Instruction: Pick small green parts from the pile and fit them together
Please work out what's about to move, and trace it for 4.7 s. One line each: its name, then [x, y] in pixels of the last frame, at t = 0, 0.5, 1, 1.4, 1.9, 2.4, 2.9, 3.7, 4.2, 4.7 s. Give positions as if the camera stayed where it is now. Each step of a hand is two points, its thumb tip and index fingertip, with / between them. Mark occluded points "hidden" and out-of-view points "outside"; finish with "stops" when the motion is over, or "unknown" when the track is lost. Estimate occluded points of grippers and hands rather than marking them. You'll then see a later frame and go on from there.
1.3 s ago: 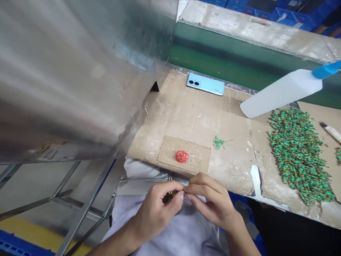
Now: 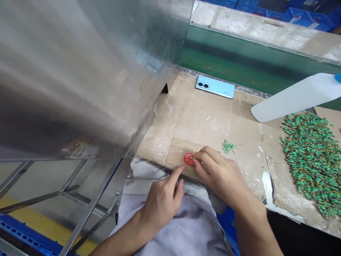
green and gold bead assembly: hidden hidden hidden hidden hidden [190, 193] [190, 191] [190, 184] [193, 186] [191, 187]
tiny green pin part: [193, 159] [213, 158] [212, 172] [213, 172] [218, 180] [204, 192] [219, 169] [213, 167] [221, 193] [211, 191]
left hand: [181, 181]/[185, 167] [180, 180]/[184, 167] [179, 179]/[184, 167] [180, 179]/[183, 167] [193, 188]/[198, 194] [196, 196]/[185, 191] [192, 186]/[195, 190] [190, 183]/[190, 168] [195, 187]/[190, 186] [191, 189]/[196, 180]
right hand: [196, 159]/[195, 163] [215, 161]/[214, 162] [214, 172]/[213, 177] [215, 172]/[216, 178] [219, 182]/[219, 187] [207, 192]/[204, 195] [221, 172]/[219, 174] [214, 168]/[214, 171] [223, 195]/[222, 196] [212, 192]/[212, 196]

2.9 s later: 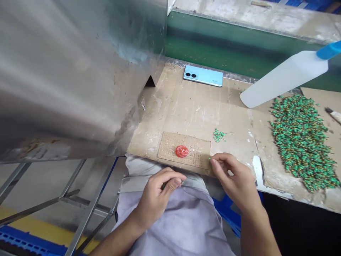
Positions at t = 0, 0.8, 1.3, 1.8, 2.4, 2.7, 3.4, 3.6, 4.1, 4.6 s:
green and gold bead assembly: [182, 182] [183, 176] [184, 177] [181, 178] [164, 166] [158, 168] [149, 166] [144, 166] [173, 178] [184, 191]
tiny green pin part: [210, 158] [205, 157] [210, 180] [201, 181] [178, 227] [171, 212] [181, 210] [198, 205] [201, 185] [188, 190]
left hand: [182, 177]/[187, 181] [182, 175]/[183, 160] [185, 178]/[182, 178] [181, 181]/[187, 171] [165, 170]/[164, 163] [159, 171]/[158, 163] [149, 169]/[149, 161] [145, 170]/[149, 159] [175, 179]/[173, 175] [188, 195]/[186, 188]
right hand: [211, 161]/[210, 163] [205, 158]/[206, 161] [212, 182]/[211, 184] [202, 181]/[201, 185] [184, 230]/[181, 237] [176, 212]/[172, 215] [183, 210]/[181, 215] [203, 209]/[194, 207] [201, 187]/[201, 189] [188, 188]/[188, 195]

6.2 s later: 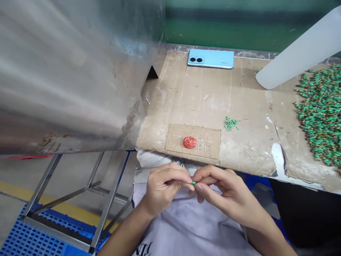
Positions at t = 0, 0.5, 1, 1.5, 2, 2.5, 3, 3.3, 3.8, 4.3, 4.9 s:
green and gold bead assembly: [193, 183] [192, 183] [192, 181] [190, 181] [192, 178] [193, 177] [194, 176] [193, 176] hidden hidden hidden
green and gold bead assembly: hidden hidden hidden [172, 181] [169, 181] [170, 181] [171, 179] [171, 179] [182, 168] [176, 169] [182, 176]
tiny green pin part: hidden hidden hidden hidden hidden hidden hidden hidden hidden [235, 127] [199, 174]
left hand: [195, 183]/[193, 185] [202, 187]/[194, 180] [190, 182]/[195, 181] [186, 180]/[189, 186] [189, 180]/[196, 175] [187, 177]/[195, 179] [189, 177]/[197, 177] [187, 178]/[195, 178] [184, 168]/[184, 160] [185, 170]/[185, 171] [202, 175]/[202, 177]
right hand: [195, 185]/[193, 185] [197, 187]/[193, 187] [202, 187]/[193, 187] [197, 187]/[190, 187] [200, 183]/[193, 183] [201, 181]/[195, 183] [201, 179]/[195, 180] [198, 179]/[192, 181] outside [238, 127]/[235, 131] [204, 177]/[198, 179]

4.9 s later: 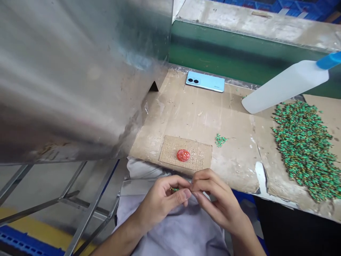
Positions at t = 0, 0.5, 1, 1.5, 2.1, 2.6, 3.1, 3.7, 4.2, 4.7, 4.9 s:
green and gold bead assembly: [174, 190] [170, 189] [168, 188] [169, 179] hidden hidden hidden hidden hidden hidden hidden
tiny green pin part: [191, 189] [192, 195] [188, 188] [195, 159] [187, 153] [190, 153] [208, 161] [204, 161] [205, 159] [205, 158] [209, 156]
left hand: [194, 191]/[193, 192] [193, 196]/[190, 198] [186, 188]/[188, 194] [179, 180]/[184, 175] [177, 177]/[184, 167] [176, 179]/[183, 166] [177, 179]/[183, 166] [176, 179]/[182, 166] [176, 180]/[182, 166] [176, 179]/[182, 166] [177, 182]/[183, 169]
right hand: [195, 192]/[190, 194] [195, 197]/[193, 201] [193, 190]/[190, 192] [198, 163]/[197, 166] [189, 152]/[189, 157] [193, 153]/[192, 157] [209, 162]/[209, 166] [207, 160]/[206, 165] [207, 159]/[207, 164] [207, 158]/[207, 163] [211, 157]/[211, 162]

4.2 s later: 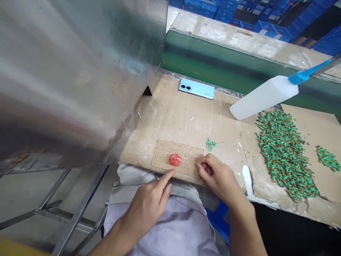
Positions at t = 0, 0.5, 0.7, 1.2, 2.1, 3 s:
green and gold bead assembly: hidden hidden hidden [167, 193] [174, 197] [176, 206]
tiny green pin part: [197, 164] [197, 162] [200, 160] [195, 188] [182, 196] hidden
left hand: [168, 185]/[175, 170] [168, 185]/[175, 171] [169, 187]/[175, 173] [184, 207]/[174, 201] [179, 201]/[174, 195] [184, 211]/[178, 206]
right hand: [199, 163]/[198, 168] [198, 163]/[199, 167] [202, 162]/[202, 166] [197, 190]/[194, 192] [183, 196]/[184, 202] [179, 202]/[178, 210]

